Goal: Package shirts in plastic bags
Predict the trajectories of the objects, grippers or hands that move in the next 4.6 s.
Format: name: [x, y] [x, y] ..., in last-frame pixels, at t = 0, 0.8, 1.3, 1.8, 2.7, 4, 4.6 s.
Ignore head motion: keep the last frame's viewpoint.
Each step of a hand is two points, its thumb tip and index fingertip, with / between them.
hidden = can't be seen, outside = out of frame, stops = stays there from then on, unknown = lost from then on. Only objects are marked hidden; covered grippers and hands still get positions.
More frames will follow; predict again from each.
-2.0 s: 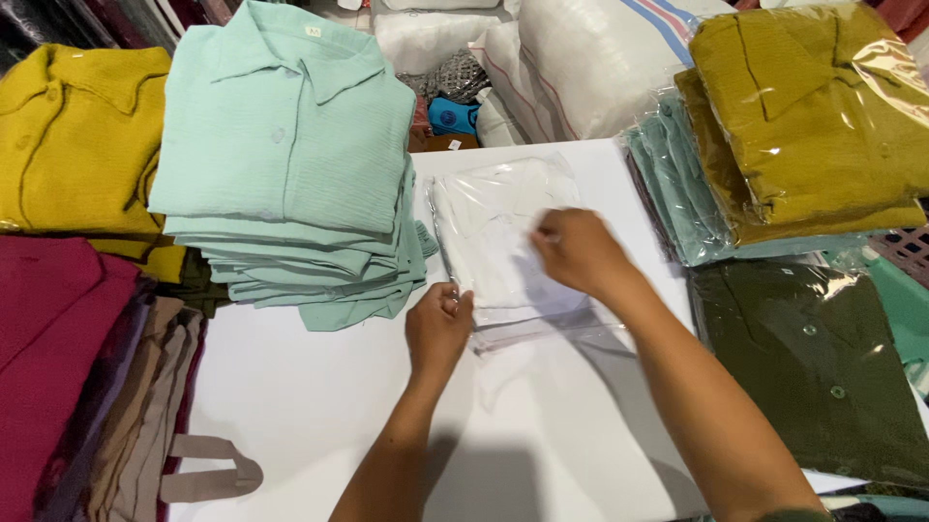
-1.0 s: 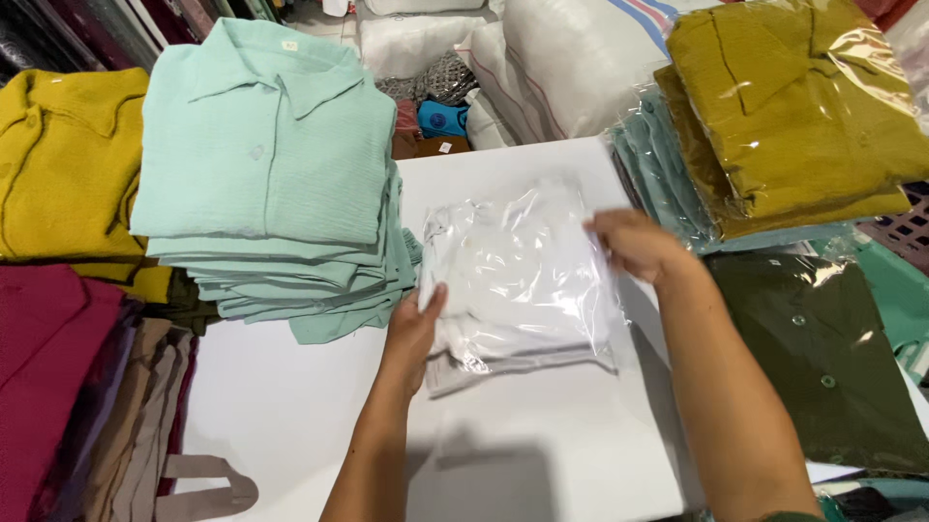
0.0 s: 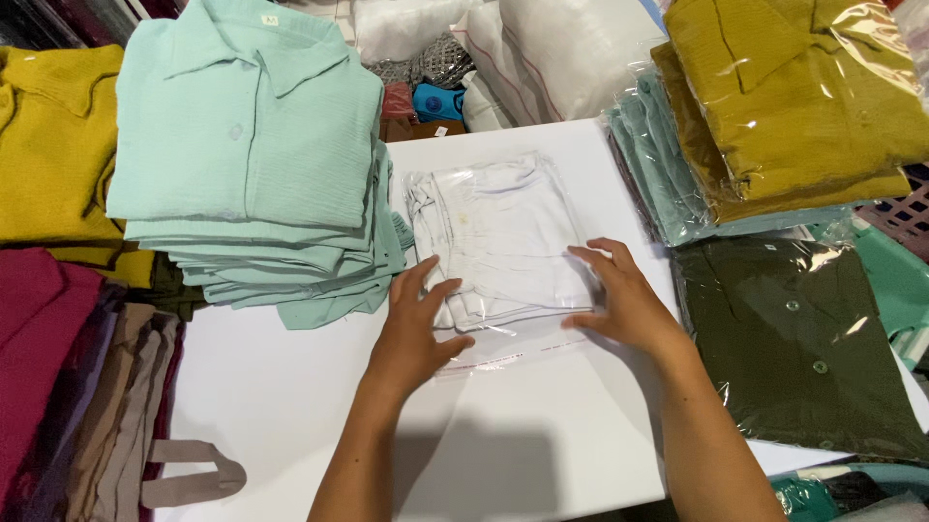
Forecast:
thin peel-off adhesive liner strip: [515, 357] [515, 357] [515, 357] [515, 357] [516, 334] [523, 336] [524, 340]
left hand: [465, 343]/[457, 288] [432, 314]/[427, 319] [437, 305]/[430, 305] [437, 337]/[429, 327] [432, 347]/[430, 339] stops
right hand: [568, 324]/[570, 252] [586, 280]/[599, 262] [589, 278]/[594, 262] [596, 295]/[603, 264] [443, 350]/[435, 347] [440, 347]/[438, 349] [453, 365]/[457, 365]

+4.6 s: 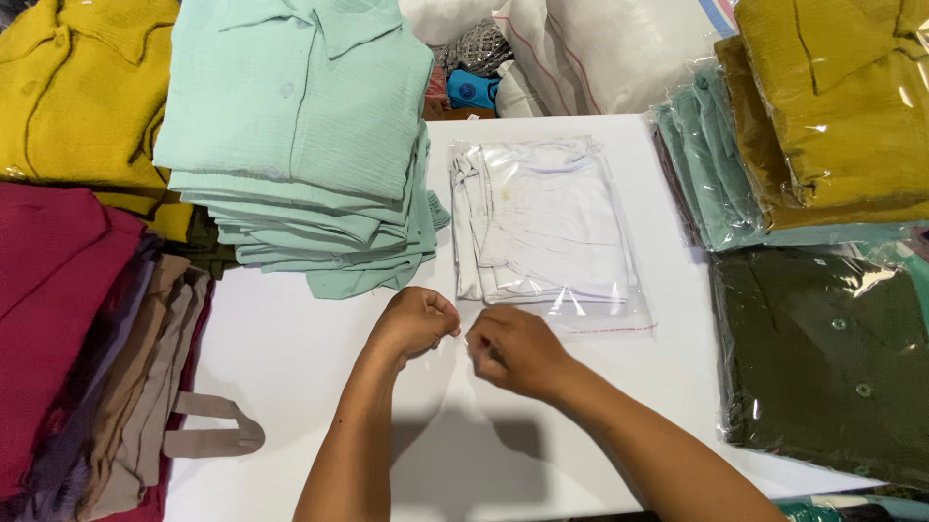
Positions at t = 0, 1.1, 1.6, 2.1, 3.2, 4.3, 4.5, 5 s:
thin peel-off adhesive liner strip: [566, 332] [613, 344] [646, 342] [658, 339] [707, 353] outside hidden hidden
left hand: [456, 325]/[454, 321] [457, 330]/[456, 326] [460, 331]/[458, 327] [461, 331]/[460, 327] [460, 333]/[458, 331] [400, 250]/[394, 272] [410, 257]/[404, 271] [453, 319]/[461, 310]
right hand: [478, 352]/[483, 352] [636, 377]/[633, 374] [644, 365]/[648, 370] [660, 358]/[653, 351] [700, 353]/[689, 347] outside outside [720, 344]/[702, 333]

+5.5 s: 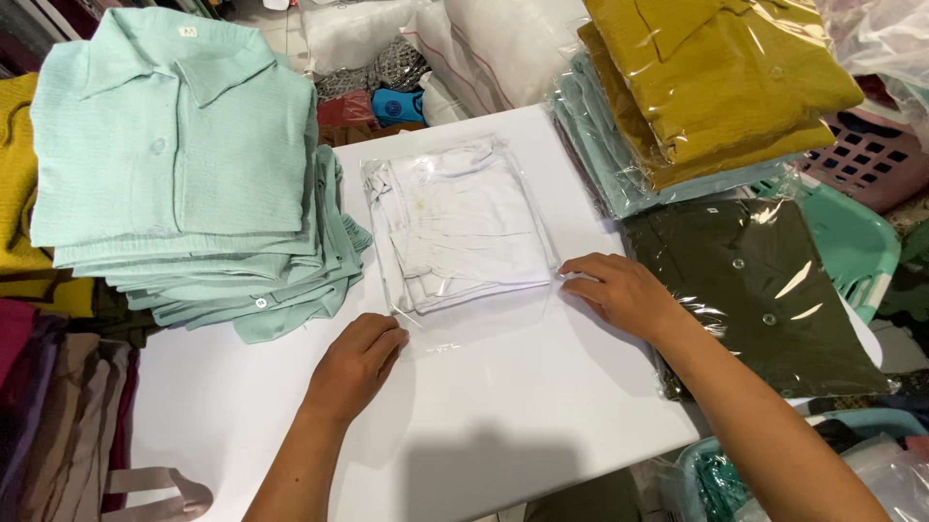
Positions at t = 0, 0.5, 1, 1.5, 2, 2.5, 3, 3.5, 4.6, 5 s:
white shirt in clear plastic bag: [459, 232] [456, 237] [453, 240] [451, 243] [453, 242] [455, 245] [462, 247] [459, 247] [457, 276] [457, 274]
left hand: [396, 341]/[403, 337] [387, 350]/[393, 348] [368, 327]/[364, 331] [350, 311]/[359, 315] [352, 300]/[364, 307] [364, 307]/[367, 320] [377, 307]/[371, 301] [397, 312]/[389, 311] [434, 258]/[418, 230] [433, 261]/[414, 232]
right hand: [576, 286]/[572, 291] [574, 298]/[567, 299] [566, 286]/[563, 287] [556, 273]/[552, 273] [556, 264]/[554, 264] [550, 281]/[548, 280] [555, 279]/[570, 271] [521, 283]/[516, 274] [459, 247]/[466, 208] [462, 244]/[470, 206]

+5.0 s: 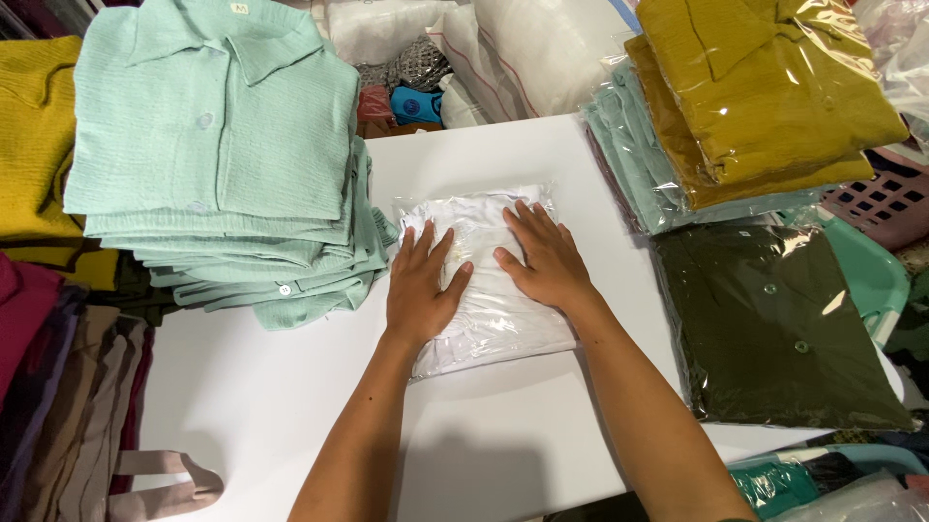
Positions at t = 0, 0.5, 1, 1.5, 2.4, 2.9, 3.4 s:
white shirt in clear plastic bag: [485, 280] [485, 277] [498, 276] [486, 235] [492, 303] [513, 299] [520, 321]
left hand: [471, 265]/[450, 234] [412, 271]/[406, 271] [413, 261]/[416, 265] [405, 242]/[384, 227] [432, 264]/[399, 255] [445, 273]/[424, 274] [456, 296]/[424, 300]
right hand: [498, 250]/[506, 212] [476, 309]/[474, 276] [480, 382]/[472, 288] [571, 261]/[576, 253] [578, 258]/[587, 231] [590, 274]/[608, 262] [586, 290]/[599, 285]

